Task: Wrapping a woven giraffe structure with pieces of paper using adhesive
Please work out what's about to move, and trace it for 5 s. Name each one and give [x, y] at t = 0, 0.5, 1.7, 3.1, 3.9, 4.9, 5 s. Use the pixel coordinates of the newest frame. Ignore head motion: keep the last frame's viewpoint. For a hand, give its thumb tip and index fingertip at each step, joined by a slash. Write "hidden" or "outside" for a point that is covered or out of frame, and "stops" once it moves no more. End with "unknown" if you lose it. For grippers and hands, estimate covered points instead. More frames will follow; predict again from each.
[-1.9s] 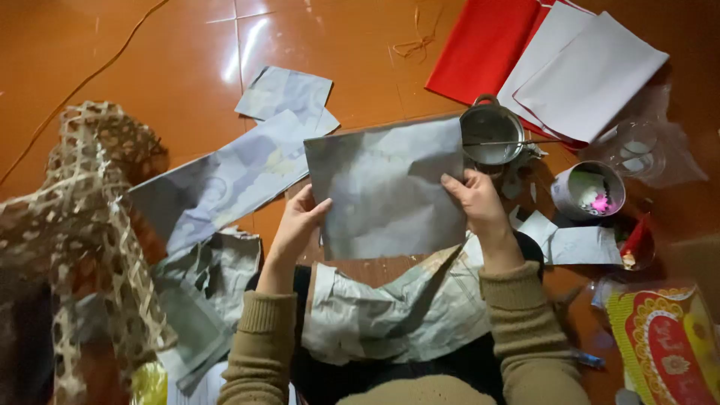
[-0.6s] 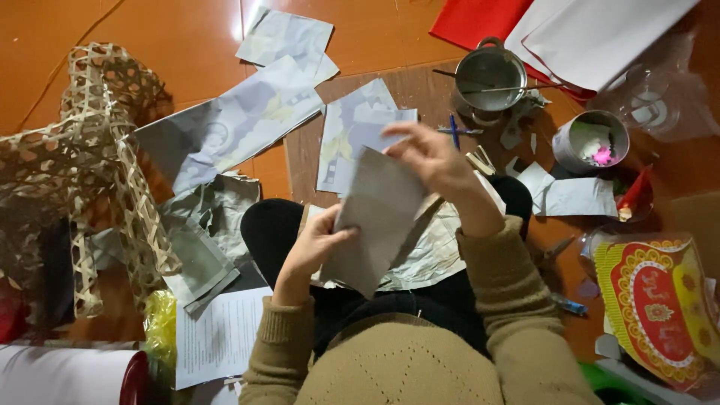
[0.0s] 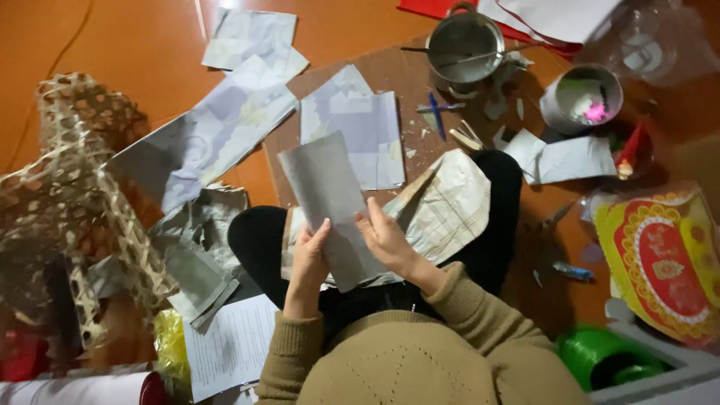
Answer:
grey patterned paper sheet: [334, 209] [358, 181] [347, 187] [370, 208] [452, 177] [580, 147] [584, 138]
scissors: [551, 224] [551, 224] [431, 258] [384, 244] hidden [532, 181] [534, 178]
left hand: [328, 218]/[329, 214] [358, 233]/[359, 240] [323, 248]/[321, 247] [352, 262]/[348, 259] [432, 180]/[424, 173] [540, 142]/[529, 145] [539, 137]/[529, 140]
right hand: [356, 217]/[366, 198] [389, 204]/[390, 213] [429, 287]/[415, 254] [380, 265]/[375, 257] [433, 213]/[435, 225] [533, 148]/[524, 150] [529, 153]/[530, 143]

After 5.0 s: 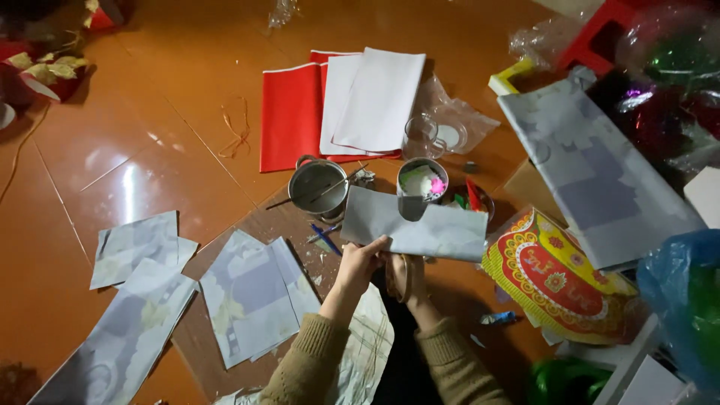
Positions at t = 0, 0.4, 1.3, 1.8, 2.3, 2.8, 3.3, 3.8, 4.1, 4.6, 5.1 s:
grey patterned paper sheet: [416, 228] [332, 270] [275, 332] [409, 260] [452, 274] [436, 287] [487, 275] [475, 277] [471, 270] [484, 279] [467, 275]
grey patterned paper sheet: hidden hidden hidden hidden hidden hidden hidden hidden hidden [433, 299] [417, 326]
scissors: [399, 273] [459, 293] [416, 335] [416, 335] [416, 335] [416, 335] [416, 335] [416, 335] [416, 335] hidden hidden
left hand: [386, 241]/[382, 245] [319, 301]/[316, 293] [261, 357]/[261, 360] [285, 335]/[296, 318] [268, 359]/[277, 344] [270, 364]/[278, 350] [267, 367]/[274, 354] [267, 368]/[274, 355] [272, 367]/[277, 355] [259, 372]/[266, 361] [272, 371]/[278, 359]
right hand: [389, 254]/[386, 246] [460, 304]/[462, 301] [337, 379]/[335, 378] [472, 275]/[469, 271] [437, 310]/[437, 306] [444, 299]/[443, 298] [511, 276]/[517, 277] [491, 280]/[501, 277] [455, 309]/[460, 307] [452, 306]/[452, 303] [461, 285]/[465, 287]

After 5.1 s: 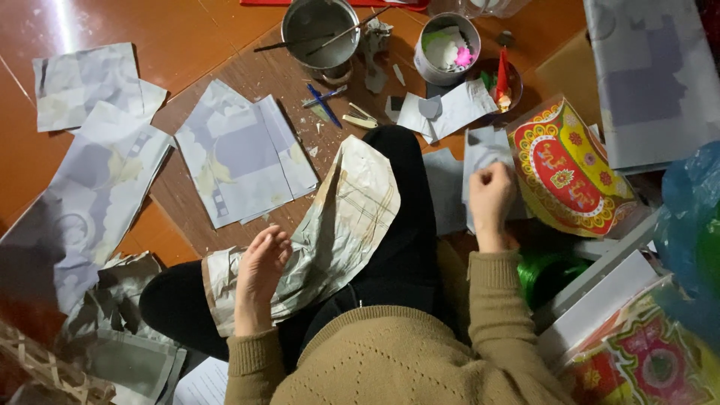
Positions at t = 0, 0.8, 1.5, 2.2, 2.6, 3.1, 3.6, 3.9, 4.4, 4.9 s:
grey patterned paper sheet: [491, 163] [338, 189] [331, 181] [331, 186] [329, 188] [188, 217] [178, 173] [241, 184] [245, 156] [256, 155]
grey patterned paper sheet: hidden hidden hidden hidden hidden [454, 143] [453, 171] stops
wooden glue brush: [279, 45] [279, 45] [279, 45] [279, 45] [279, 45] [279, 45] [279, 45] [279, 45] [279, 45] [332, 31]
thin bamboo strip: [348, 30] [348, 30] [348, 30] [348, 30] [348, 30] [348, 30] [348, 30] [348, 30] [348, 30] [364, 21]
left hand: [270, 238]/[276, 227] [301, 214]/[308, 214] [323, 235]/[315, 210] [317, 227]/[313, 221] [316, 221]/[311, 217] [144, 227]/[140, 228] [233, 169]/[229, 160] [257, 179]/[248, 169] [222, 189]/[197, 185] [226, 192]/[202, 188]
right hand: [480, 174]/[484, 175] [340, 322]/[335, 313] [326, 238]/[331, 236] [314, 230]/[324, 225] [313, 224]/[314, 216] [514, 162]/[525, 150] [330, 148]/[314, 119] [251, 158]/[251, 147] [274, 87]/[280, 76] [353, 39]/[346, 39]

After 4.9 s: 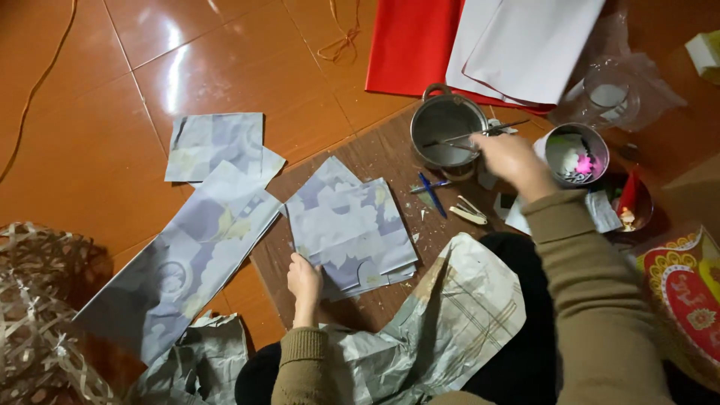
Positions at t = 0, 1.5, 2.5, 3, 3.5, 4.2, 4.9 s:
grey patterned paper sheet: [354, 234] [321, 237] [327, 236] [327, 233] [328, 233] [338, 225] [342, 221]
wooden glue brush: [464, 137] [357, 236] [358, 228] [390, 202] [423, 175] [310, 225] [360, 279]
thin bamboo strip: [495, 129] [363, 232] hidden hidden [428, 176] [317, 220] [314, 228]
left hand: [320, 267]/[299, 261] [328, 263]/[331, 247] [329, 269]/[340, 252] [302, 264]/[279, 259] [295, 265]/[291, 263] [311, 263]/[301, 259] [325, 260]/[326, 259]
right hand: [488, 150]/[477, 147] [382, 268]/[368, 245] [361, 235]/[386, 258] [458, 175]/[458, 177] [433, 205]/[422, 201] [346, 248]/[326, 232] [389, 313]/[383, 293]

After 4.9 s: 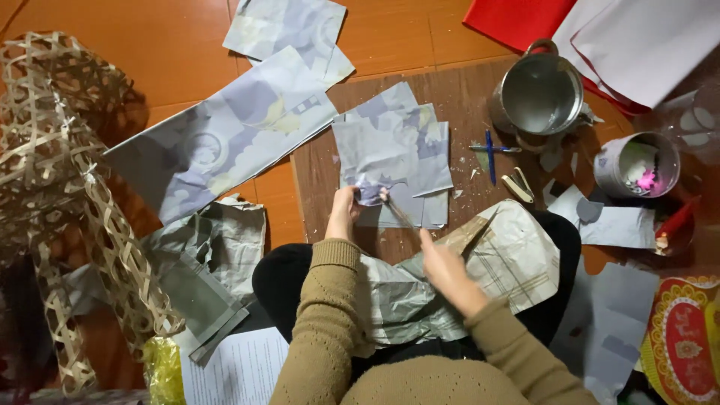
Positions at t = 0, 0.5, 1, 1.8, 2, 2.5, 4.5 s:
wooden glue brush: [402, 214] [365, 156] [450, 163] [454, 170] [464, 153] [486, 167] [548, 130]
thin bamboo strip: [372, 149] [370, 154] [456, 162] hidden hidden hidden [618, 136]
left hand: [361, 188]/[361, 187] [366, 191]/[366, 193] [366, 188]/[367, 191] [358, 187]/[361, 187] [361, 192]/[361, 189] [357, 205]/[357, 200] unknown
right hand: [421, 253]/[420, 234] [388, 181]/[381, 172] [485, 180]/[477, 175] [496, 180]/[488, 182] [500, 163]/[492, 163] [519, 179]/[514, 180] [612, 160]/[615, 152]

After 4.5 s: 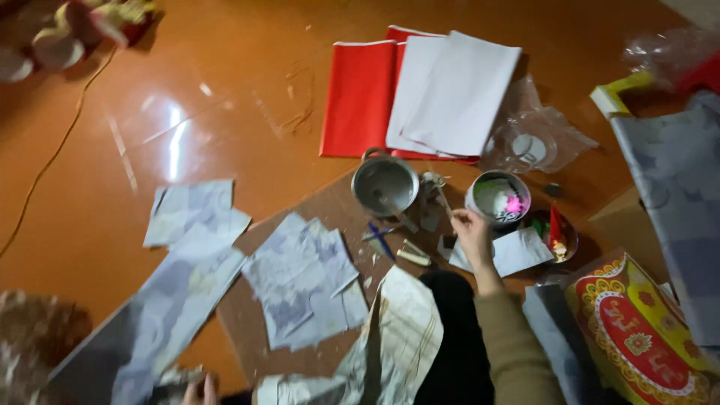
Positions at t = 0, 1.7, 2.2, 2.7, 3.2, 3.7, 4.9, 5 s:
thin bamboo strip: [446, 202] outside hidden hidden hidden hidden hidden hidden
woven bamboo giraffe frame: outside outside outside outside outside outside [170, 358] [232, 347]
right hand: [452, 221]/[452, 214] outside unknown

